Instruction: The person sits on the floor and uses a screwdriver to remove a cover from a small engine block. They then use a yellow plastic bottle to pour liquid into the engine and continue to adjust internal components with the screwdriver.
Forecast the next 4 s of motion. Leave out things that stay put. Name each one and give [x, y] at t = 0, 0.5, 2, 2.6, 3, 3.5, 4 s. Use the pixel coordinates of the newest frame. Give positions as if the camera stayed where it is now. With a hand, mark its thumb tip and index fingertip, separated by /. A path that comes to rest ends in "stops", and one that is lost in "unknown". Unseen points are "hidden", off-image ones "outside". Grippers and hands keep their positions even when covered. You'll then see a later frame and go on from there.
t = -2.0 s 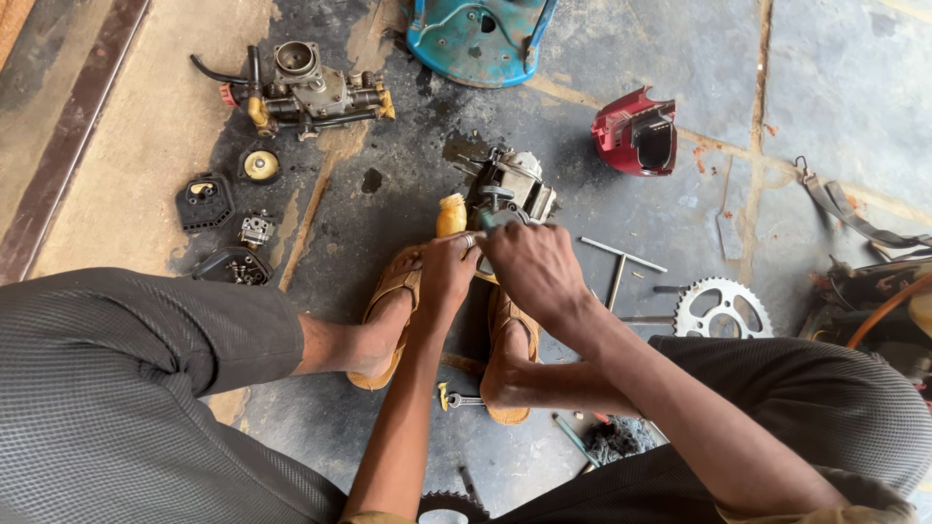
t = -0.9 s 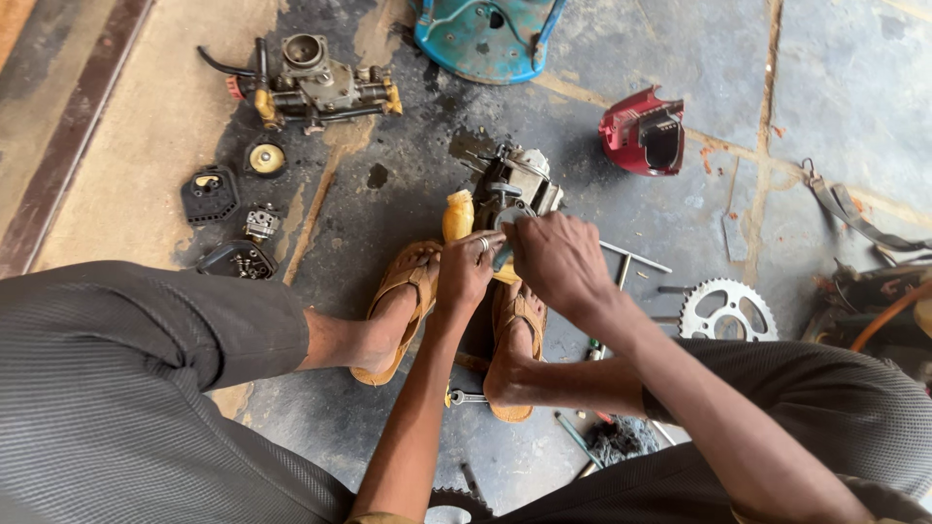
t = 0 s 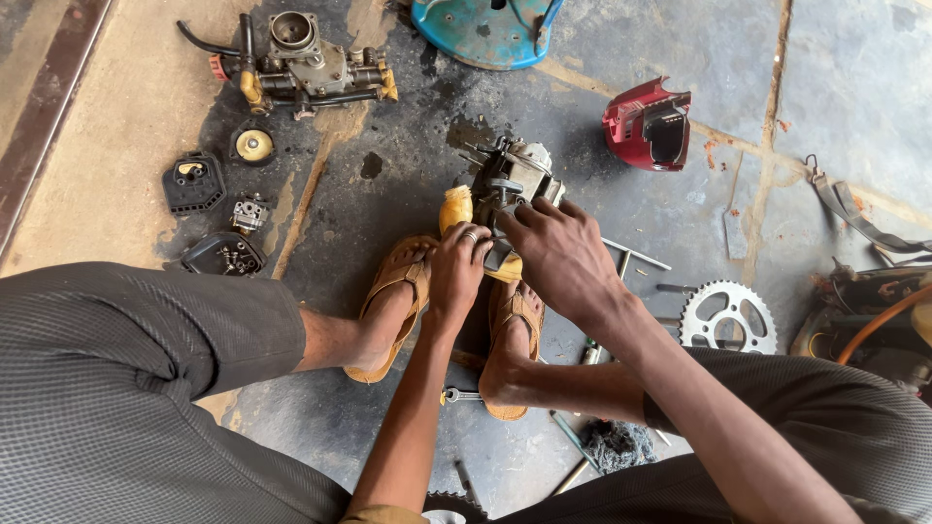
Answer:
green-handled screwdriver: [498, 253] [516, 233] [529, 219] [508, 233] [499, 236] [513, 232] [509, 234]
right hand: [530, 244]/[506, 216] [558, 225]/[520, 216] [573, 224]/[539, 209] [541, 246]/[510, 217] [534, 244]/[497, 228] [493, 247]/[497, 226] [494, 247]/[491, 226]

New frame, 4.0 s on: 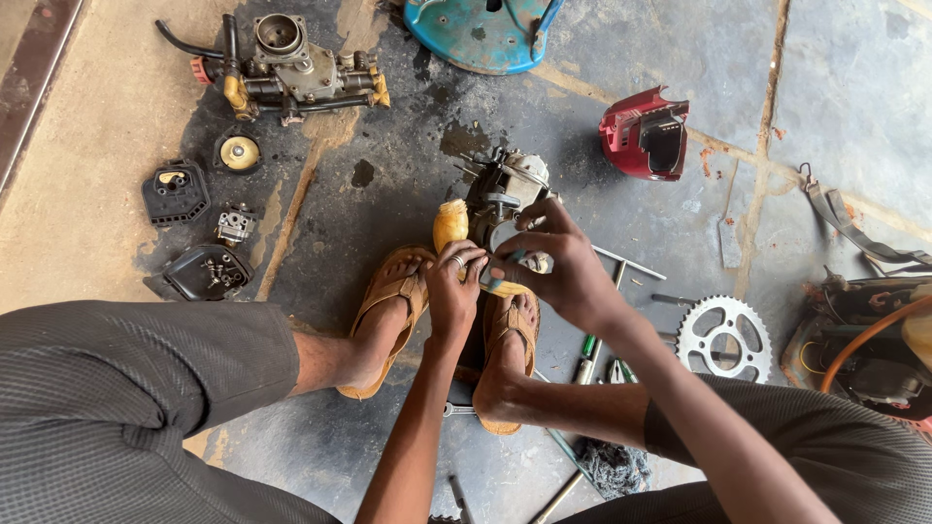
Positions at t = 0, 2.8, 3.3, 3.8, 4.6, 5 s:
small engine with yellow fuel tank: [499, 215] [480, 210] [481, 206] [497, 207] [516, 220] [512, 214]
left hand: [484, 259]/[481, 250] [473, 224]/[473, 219] [473, 221]/[474, 217] [466, 261]/[471, 256] [494, 262]/[498, 250] [488, 263]/[496, 251]

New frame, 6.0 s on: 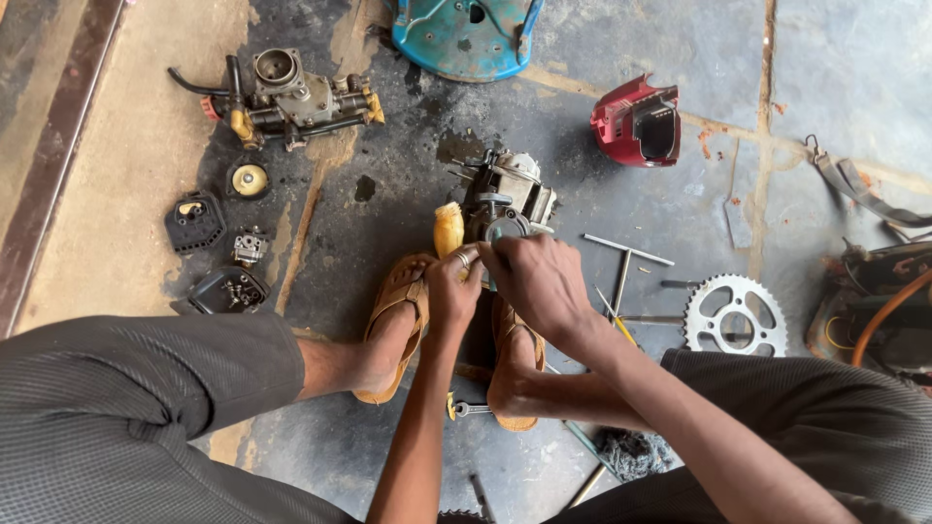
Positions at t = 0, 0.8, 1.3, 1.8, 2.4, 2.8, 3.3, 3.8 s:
green-handled screwdriver: [488, 259] [485, 249] [481, 252] [499, 251] [527, 269] [515, 280] [536, 264] [540, 266]
small engine with yellow fuel tank: [498, 213] [486, 215] stops
left hand: [485, 257]/[484, 239] [505, 267]/[453, 215] [512, 255]/[455, 223] [512, 255]/[457, 224] [513, 252]/[460, 221] [514, 251]/[461, 221] [514, 252]/[463, 222] [527, 259]/[466, 224]
right hand: [488, 252]/[509, 265] [480, 255]/[471, 237] [479, 264]/[474, 242] [493, 260]/[483, 238] [528, 289]/[526, 262] [515, 294]/[518, 269] [535, 264]/[527, 270] [540, 266]/[536, 281]

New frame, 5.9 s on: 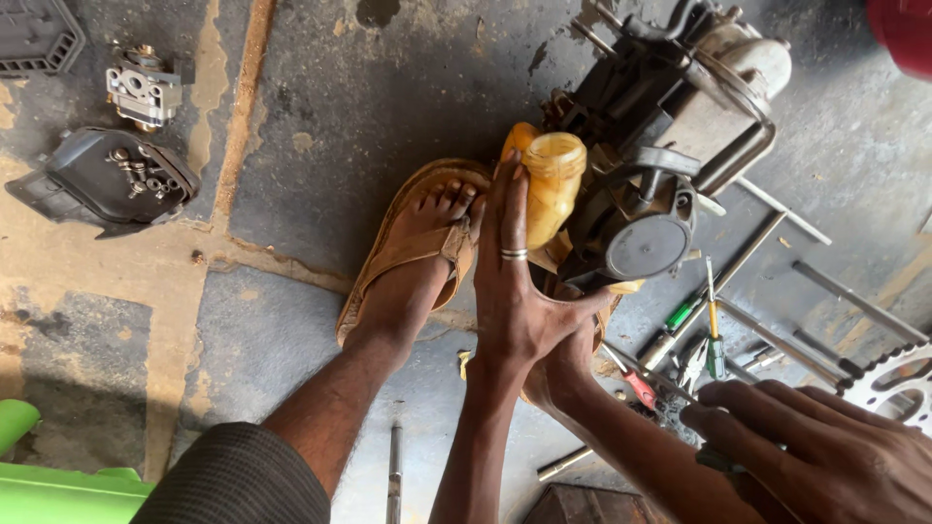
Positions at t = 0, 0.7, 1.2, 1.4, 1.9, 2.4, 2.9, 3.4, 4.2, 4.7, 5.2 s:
green-handled screwdriver: [693, 403] [675, 360] [615, 285] [606, 281] [595, 284] [588, 272] [592, 275] [587, 288] [613, 297] [610, 252] [566, 247]
small engine with yellow fuel tank: [641, 167] [649, 164] [646, 161] [646, 159] [647, 164] [661, 159] [663, 161] [656, 169] [662, 182] [658, 157] [650, 147]
left hand: [618, 290]/[519, 173] [614, 299]/[523, 168] [617, 302]/[524, 154] [612, 298]/[521, 151] [611, 302]/[525, 151] [612, 282]/[524, 147] [613, 291]/[528, 148] [609, 299]/[526, 142] [570, 274]/[546, 149] [571, 270]/[531, 144] [580, 263]/[513, 141]
right hand: [652, 441]/[617, 364] [696, 404]/[681, 380] [682, 374]/[613, 308] [668, 360]/[601, 308] [609, 355]/[603, 302] [610, 339]/[578, 315] [613, 356]/[583, 323] [584, 363]/[568, 335] [633, 404]/[608, 361] [643, 322]/[613, 292] [612, 307]/[558, 261]

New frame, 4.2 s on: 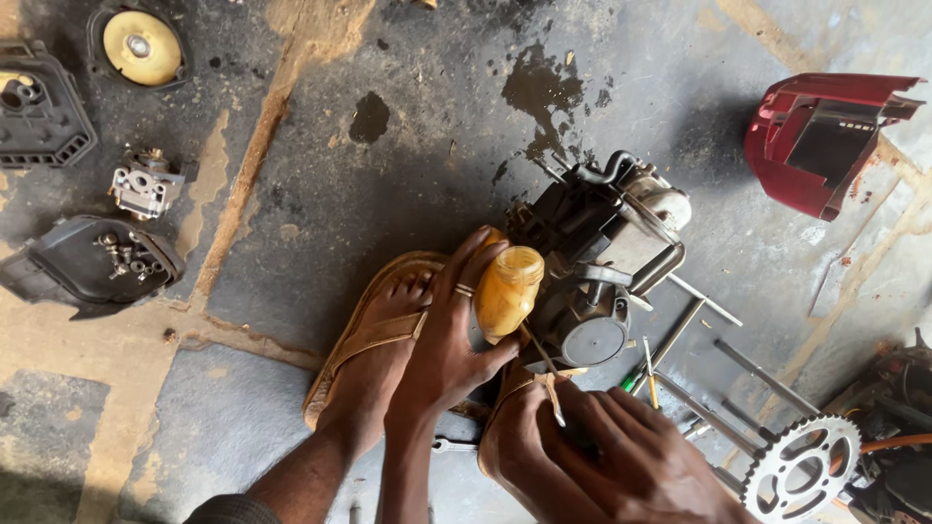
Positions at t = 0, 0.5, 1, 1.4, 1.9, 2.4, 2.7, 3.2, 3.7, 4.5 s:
green-handled screwdriver: [550, 370] [544, 336] [511, 328] [537, 322] [766, 395] [622, 359] [616, 339] stops
small engine with yellow fuel tank: [587, 272] [582, 253] [576, 246] [582, 243] [594, 269] [632, 253] [629, 252] [627, 257] [628, 254] [612, 247]
left hand: [518, 346]/[495, 244] [519, 342]/[482, 240] [526, 337]/[468, 237] [522, 337]/[469, 235] [594, 352]/[523, 231] [618, 324]/[615, 236] [621, 307]/[627, 217] [636, 313]/[629, 226] [634, 307]/[644, 223] [566, 234]/[525, 207]
right hand: [572, 463]/[548, 426] [573, 392]/[548, 368] [551, 378]/[505, 339] [593, 375]/[546, 345] [749, 360]/[741, 344] [603, 361]/[603, 341] [592, 362]/[591, 342] [593, 371]/[596, 344] [597, 349]/[597, 329] [662, 241]/[632, 211]

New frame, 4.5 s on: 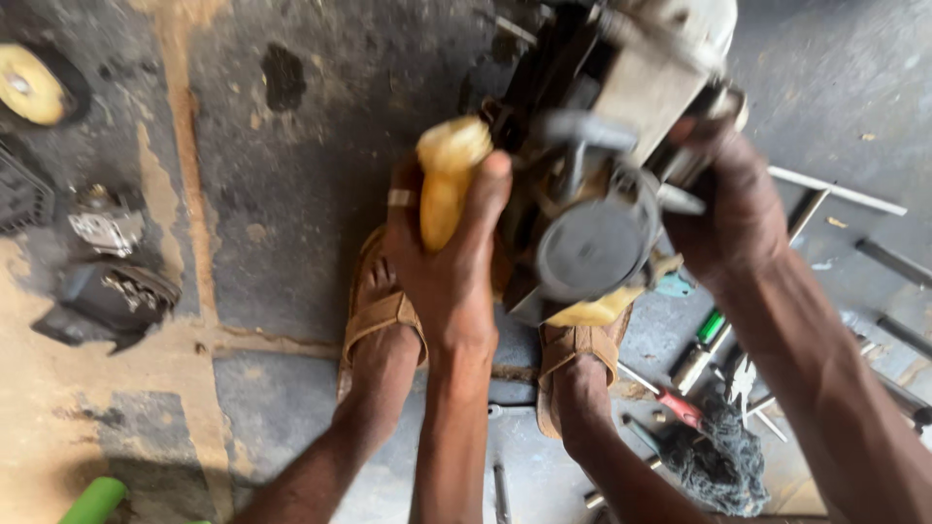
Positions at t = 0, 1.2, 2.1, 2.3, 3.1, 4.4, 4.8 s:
small engine with yellow fuel tank: [590, 167] [537, 265] [411, 231] [410, 164] [347, 112] [573, 239] [600, 218]
left hand: [488, 176]/[454, 148] [303, 168]/[351, 152] [303, 277]/[259, 233] [297, 198]/[260, 186] [219, 167]/[195, 159] [514, 326]/[448, 263] [567, 232]/[484, 226]
right hand: [669, 134]/[641, 92] [650, 509]/[655, 474] [504, 220]/[510, 119] [510, 104]/[515, 53] [512, 187]/[491, 122] [694, 240]/[672, 231] [712, 242]/[694, 227]

